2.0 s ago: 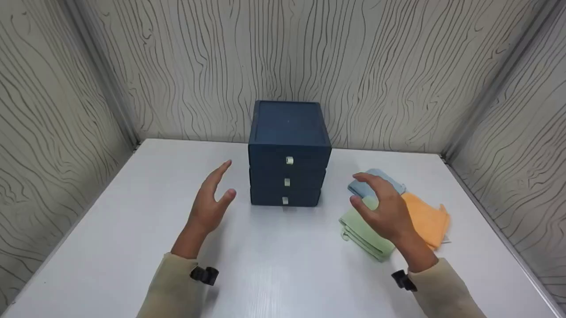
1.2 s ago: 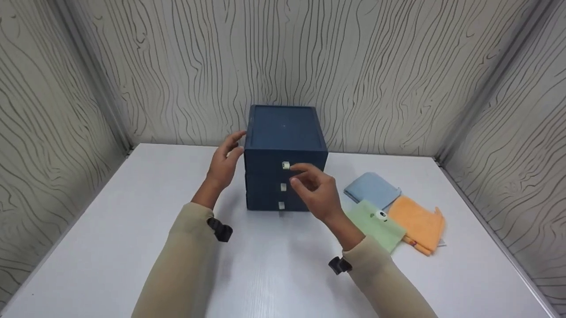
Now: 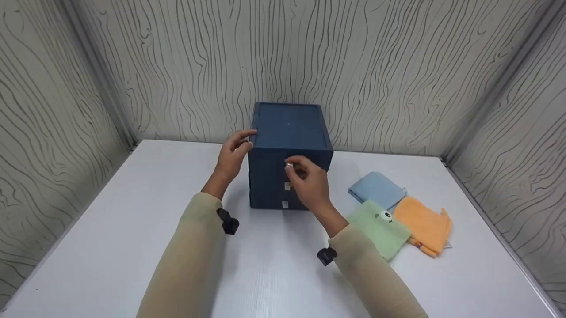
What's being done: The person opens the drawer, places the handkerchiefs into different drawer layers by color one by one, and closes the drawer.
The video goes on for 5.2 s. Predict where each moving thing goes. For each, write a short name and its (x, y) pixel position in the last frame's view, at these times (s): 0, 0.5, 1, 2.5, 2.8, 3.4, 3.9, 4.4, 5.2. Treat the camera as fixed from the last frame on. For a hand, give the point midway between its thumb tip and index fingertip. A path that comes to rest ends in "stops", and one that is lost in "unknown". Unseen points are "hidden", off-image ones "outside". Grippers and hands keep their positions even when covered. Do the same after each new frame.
dark blue plastic drawer with white tab: (288, 160) (288, 160) (289, 163) (291, 175) (291, 176) (292, 176) (291, 177) (292, 182) (293, 184)
right hand: (292, 172) (292, 174) (293, 178) (294, 198) (294, 201) (294, 201) (294, 202) (294, 209) (294, 213)

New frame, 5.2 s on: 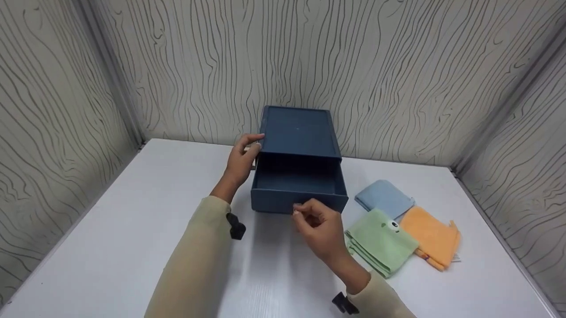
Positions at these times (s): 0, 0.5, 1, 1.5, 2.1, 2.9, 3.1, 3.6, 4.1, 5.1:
folded green handkerchief: (383, 241) (383, 241) (383, 241) (383, 241) (383, 241) (383, 241) (383, 241) (383, 241) (383, 241) (372, 248)
right hand: (300, 220) (299, 225) (299, 232) (304, 238) (349, 234) (381, 218) (381, 218) (380, 219) (379, 223) (379, 227)

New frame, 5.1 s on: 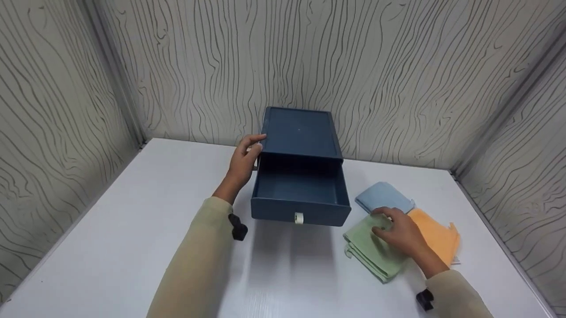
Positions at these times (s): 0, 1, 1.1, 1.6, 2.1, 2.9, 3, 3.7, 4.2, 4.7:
folded green handkerchief: (376, 246) (374, 243) (372, 243) (371, 221) (378, 192) (367, 158) (360, 158) (338, 147) (309, 154) (286, 166)
right hand: (379, 228) (376, 220) (375, 219) (382, 202) (400, 174) (400, 143) (396, 142) (373, 135) (349, 143) (328, 154)

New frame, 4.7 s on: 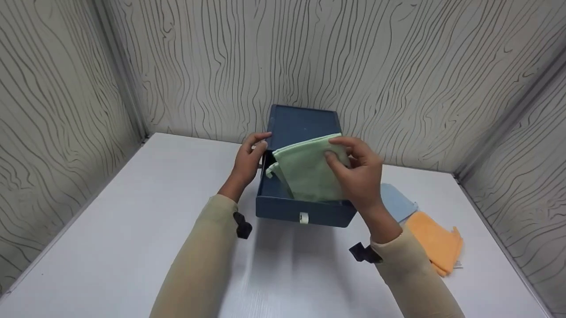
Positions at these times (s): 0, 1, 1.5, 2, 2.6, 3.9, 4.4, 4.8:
folded green handkerchief: (310, 169) (312, 178) (311, 178) (306, 180) (303, 182) (309, 182) stops
right hand: (335, 154) (329, 172) (332, 180) (321, 184) (318, 186) (333, 191) (334, 185) (333, 194)

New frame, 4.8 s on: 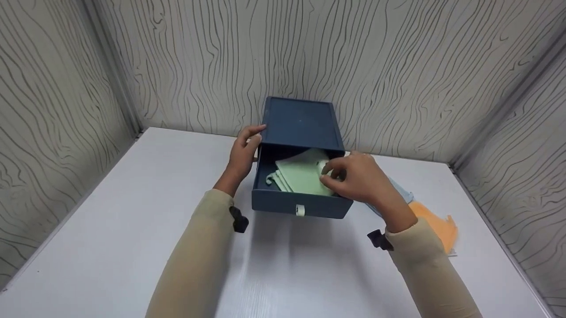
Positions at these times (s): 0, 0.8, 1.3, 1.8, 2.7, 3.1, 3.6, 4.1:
dark blue plastic drawer with white tab: (302, 197) (302, 197) (302, 197) (302, 197) (301, 196) (300, 194) (300, 187) (300, 180)
right hand: (329, 186) (329, 188) (321, 203) (313, 217) (302, 224) (303, 221) (304, 214) (305, 206)

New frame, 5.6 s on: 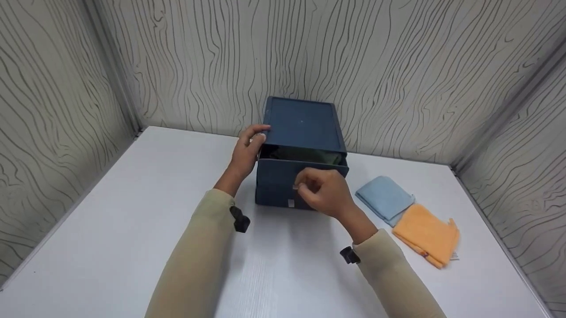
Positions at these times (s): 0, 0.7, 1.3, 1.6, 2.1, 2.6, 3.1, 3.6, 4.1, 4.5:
dark blue plastic drawer with white tab: (300, 168) (300, 164) (300, 162) stops
right hand: (306, 192) (305, 189) (305, 186) (305, 185) (305, 182) (305, 180) (305, 178) (304, 178) (299, 188) (300, 193)

